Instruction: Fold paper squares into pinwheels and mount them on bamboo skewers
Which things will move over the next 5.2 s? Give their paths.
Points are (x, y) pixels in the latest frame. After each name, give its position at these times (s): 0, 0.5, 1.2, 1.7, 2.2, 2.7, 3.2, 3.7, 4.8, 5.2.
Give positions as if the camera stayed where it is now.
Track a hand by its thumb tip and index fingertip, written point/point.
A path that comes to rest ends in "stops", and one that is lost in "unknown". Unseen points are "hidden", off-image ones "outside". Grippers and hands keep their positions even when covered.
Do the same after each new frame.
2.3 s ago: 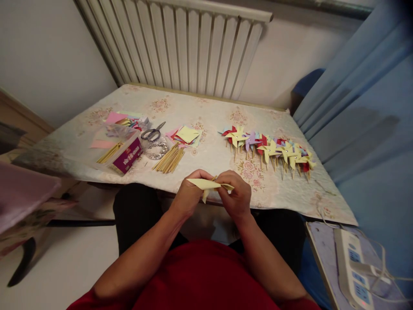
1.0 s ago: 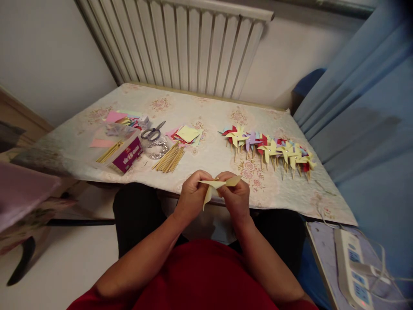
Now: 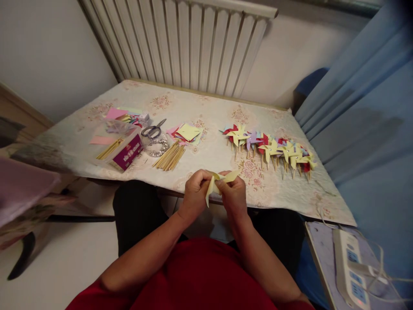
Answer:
yellow paper pinwheel on a bamboo skewer: (216, 179) (215, 179) (225, 196) (224, 197) (224, 199) (223, 198) (221, 191) (222, 175) (218, 171) (217, 169)
left hand: (213, 181)/(213, 184) (214, 183)/(212, 182) (222, 189)/(222, 192) (221, 191)/(221, 194) (222, 192)/(221, 197) (221, 192)/(220, 195) (221, 189)/(220, 190) (218, 185)/(215, 190) (218, 194)/(212, 196) (216, 191)/(210, 194)
right hand: (216, 181)/(217, 179) (216, 180)/(218, 176) (225, 192)/(227, 191) (225, 195)/(226, 193) (227, 195)/(226, 196) (226, 193)/(225, 194) (225, 186)/(227, 188) (224, 178)/(224, 172) (232, 174)/(229, 174) (217, 187)/(216, 189)

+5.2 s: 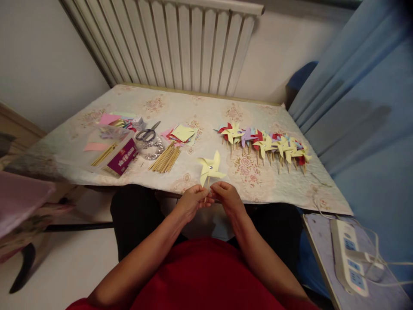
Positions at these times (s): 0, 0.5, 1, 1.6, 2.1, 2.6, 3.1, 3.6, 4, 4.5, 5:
yellow paper pinwheel on a bamboo skewer: (211, 168) (214, 169) (209, 169) (208, 171) (207, 171) (207, 171) (212, 168) (214, 166) (216, 163) (222, 159) (220, 162)
left hand: (212, 190)/(206, 193) (212, 198)/(208, 197) (204, 183)/(200, 186) (205, 185)/(200, 188) (208, 185)/(202, 189) (208, 185)/(203, 190) (211, 191)/(206, 194) (214, 196)/(210, 197) (213, 190)/(210, 192) (191, 168)/(191, 169) (191, 165)/(191, 167)
right hand: (212, 186)/(212, 188) (209, 189)/(212, 193) (208, 190)/(209, 191) (207, 193)/(207, 190) (206, 193)/(206, 191) (206, 193)/(206, 191) (209, 189)/(210, 188) (212, 188)/(213, 185) (213, 185)/(213, 182) (220, 177)/(219, 177) (220, 178)/(218, 178)

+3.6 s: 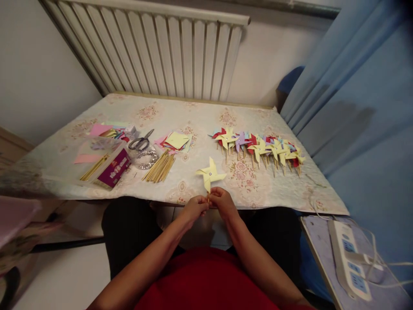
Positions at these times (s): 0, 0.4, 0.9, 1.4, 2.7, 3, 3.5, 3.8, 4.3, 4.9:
yellow paper pinwheel on a bamboo skewer: (210, 174) (211, 171) (217, 166) (215, 168) (216, 169) (216, 168) (216, 168) (216, 168) (215, 168) (213, 166)
left hand: (210, 205)/(207, 206) (209, 198)/(207, 200) (186, 176)/(187, 177) (186, 173)/(187, 174) (187, 172)/(187, 173) (187, 172)/(187, 173) (186, 172)/(187, 173) (186, 172)/(187, 173) (187, 172)/(187, 173) (192, 170)/(193, 172)
right hand: (208, 197)/(209, 194) (209, 193)/(209, 190) (216, 184)/(216, 184) stops

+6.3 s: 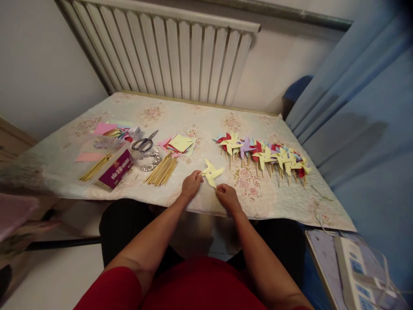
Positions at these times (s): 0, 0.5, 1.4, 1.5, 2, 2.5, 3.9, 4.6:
left hand: (201, 175)/(203, 175) (199, 174)/(199, 171) (197, 174)/(197, 170) (197, 174)/(197, 170) (197, 179)/(198, 180) (212, 181)/(210, 185) (213, 183)/(211, 187) (214, 186)/(213, 189)

